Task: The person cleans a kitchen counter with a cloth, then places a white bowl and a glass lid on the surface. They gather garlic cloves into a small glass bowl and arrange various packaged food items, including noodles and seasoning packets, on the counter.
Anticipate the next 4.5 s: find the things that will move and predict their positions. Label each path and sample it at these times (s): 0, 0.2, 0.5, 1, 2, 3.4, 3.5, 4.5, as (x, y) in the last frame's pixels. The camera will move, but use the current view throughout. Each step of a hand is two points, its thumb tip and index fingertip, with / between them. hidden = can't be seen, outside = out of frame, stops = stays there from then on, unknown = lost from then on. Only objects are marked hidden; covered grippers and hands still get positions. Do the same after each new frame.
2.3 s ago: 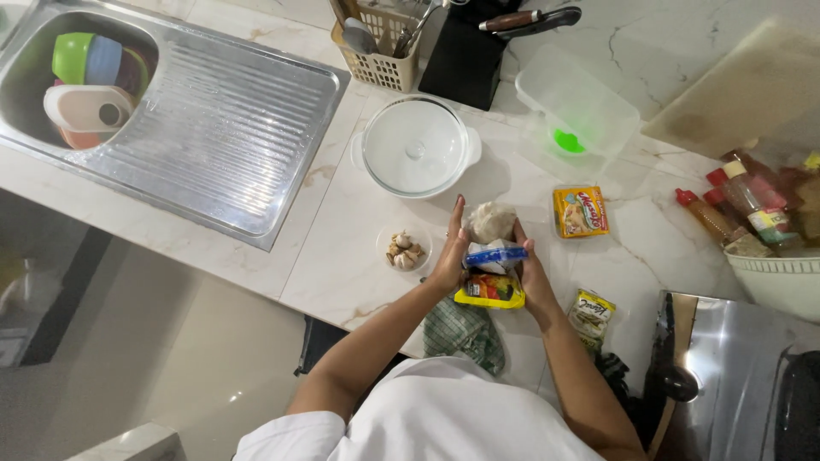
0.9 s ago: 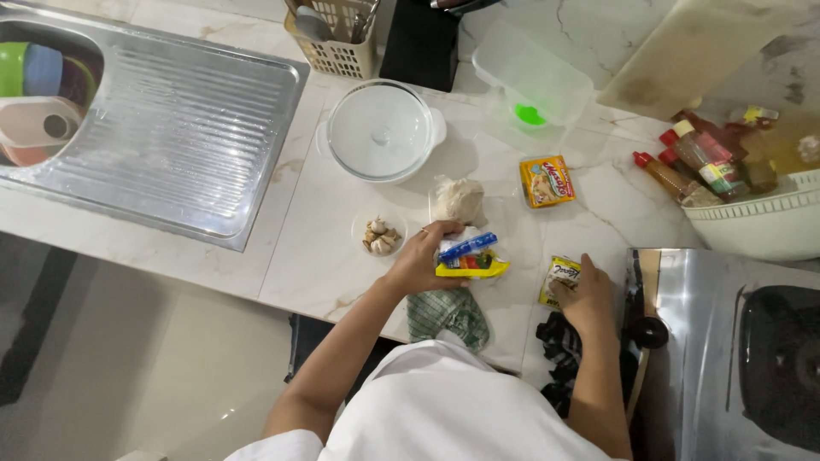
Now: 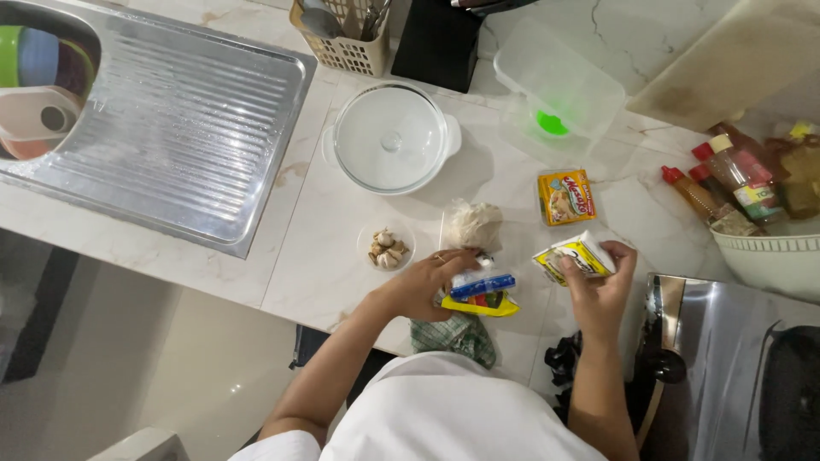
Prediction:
yellow food packet: (480, 303) (483, 301) (483, 301) (483, 301) (483, 301) (460, 194) (460, 195) (466, 200)
blue and white packet: (482, 283) (481, 279) (481, 279) (481, 279) (481, 279) (478, 180) (480, 181) (490, 201)
clear bag of off-white powder: (473, 225) (478, 225) (490, 231) (491, 234) (487, 233) (517, 178) (517, 178) (529, 215)
yellow and white seasoning packet: (573, 259) (555, 246) (537, 245) (535, 217) (527, 226) (549, 209) (550, 210) (542, 258)
orange Masako seasoning packet: (566, 197) (566, 197) (566, 197) (566, 197) (566, 197) (591, 200) (591, 200) (631, 220)
clear plastic tray: (475, 262) (482, 262) (482, 262) (482, 262) (482, 262) (495, 201) (497, 202) (503, 231)
left hand: (456, 312)/(474, 267) (430, 273)/(473, 251) (486, 247)/(498, 198) (482, 248)/(498, 221) (482, 256)/(486, 203) (443, 184)/(441, 165) (452, 191)/(443, 168) (476, 239)/(462, 174)
right hand: (566, 261)/(600, 245) (557, 254)/(581, 233) (535, 254)/(562, 236) (539, 226)/(540, 204) (532, 237)/(537, 202) (581, 204)/(599, 205) (579, 204)/(593, 205) (626, 227)/(644, 215)

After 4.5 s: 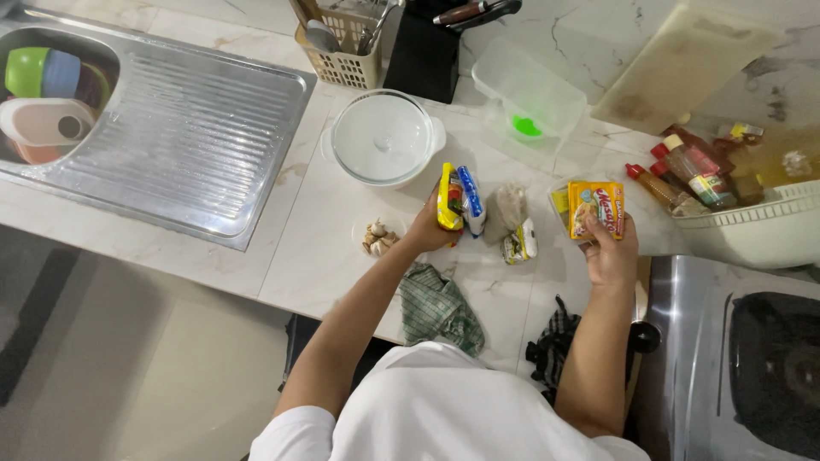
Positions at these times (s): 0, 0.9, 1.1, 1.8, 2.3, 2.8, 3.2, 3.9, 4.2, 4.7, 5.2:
orange Masako seasoning packet: (596, 210) (506, 258) (524, 290) (507, 320) stops
small clear box with yellow contents: (564, 205) (458, 275) (438, 278) (438, 268) (470, 250) (470, 252) (474, 252) (483, 250) (481, 251) (470, 250) (467, 254)
left hand: (460, 235)/(446, 176) (447, 274)/(445, 252) (425, 274)/(422, 257) (423, 272)/(418, 254) (437, 254)/(430, 231) (455, 218)/(444, 188) (446, 243)/(441, 217) (460, 282)/(462, 249) (457, 279)/(462, 256) (429, 275)/(434, 260) (428, 275)/(435, 262)
right hand: (592, 217)/(608, 207) (527, 261)/(516, 254) (542, 283)/(533, 280) (465, 291)/(472, 254) (477, 277)/(487, 253) (484, 281)/(476, 244) (488, 280)/(482, 251) (527, 256)/(534, 238) (513, 257)/(516, 242) (488, 263)/(492, 243) (485, 266)/(489, 255)

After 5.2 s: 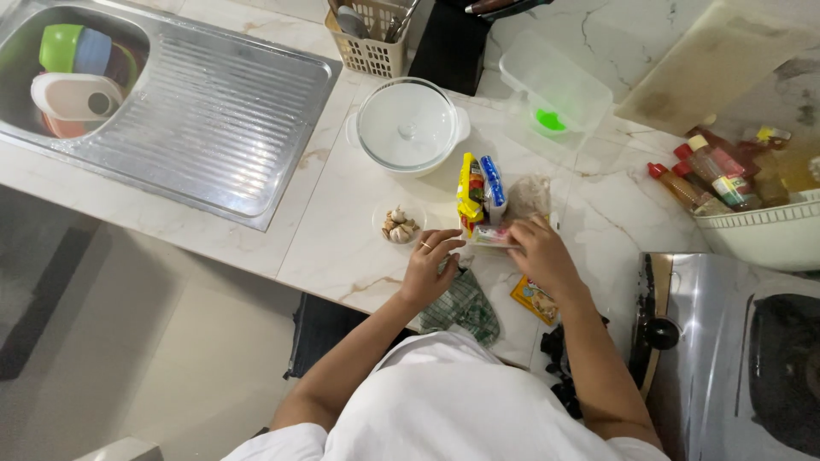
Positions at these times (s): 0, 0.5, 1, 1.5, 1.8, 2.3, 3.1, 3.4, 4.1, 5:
orange Masako seasoning packet: (537, 297) (537, 297) (535, 283) (610, 253) (619, 237) (577, 219) (563, 226) (564, 209) (552, 215) (551, 222)
left hand: (454, 256)/(462, 244) (457, 259)/(464, 238) (458, 260)/(464, 240) (486, 266)/(499, 255) (537, 249)/(564, 235) (529, 237)/(546, 227) (529, 234)/(541, 205) (530, 234)/(535, 205) (530, 255)/(537, 230) (504, 252)/(532, 223)
right hand: (510, 250)/(515, 239) (532, 248)/(541, 237) (524, 303)/(554, 279) (592, 264)/(621, 248) (612, 245)/(626, 241) (574, 219)/(585, 220) (567, 223)/(581, 223) (565, 210)/(578, 209) (549, 224)/(550, 231) (550, 243)/(561, 219)

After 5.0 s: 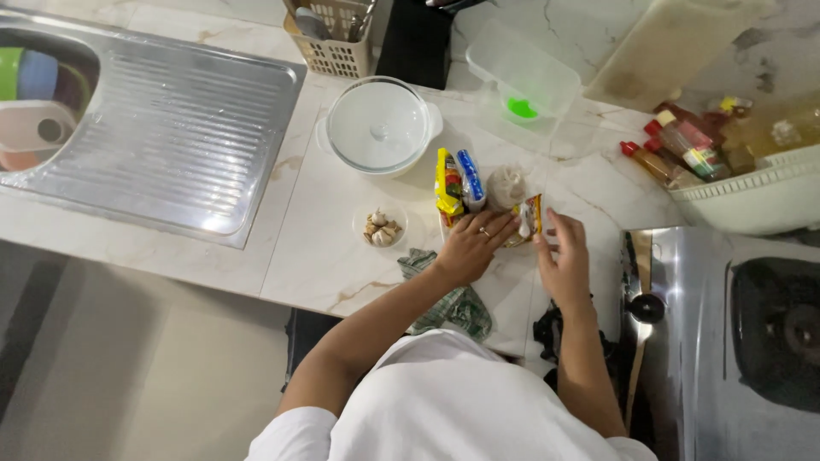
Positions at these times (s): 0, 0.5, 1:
left hand: (492, 248)/(517, 217) (487, 262)/(519, 223) (485, 264)/(516, 224)
right hand: (536, 236)/(545, 211) (606, 348)/(614, 340) (559, 357)/(593, 344)

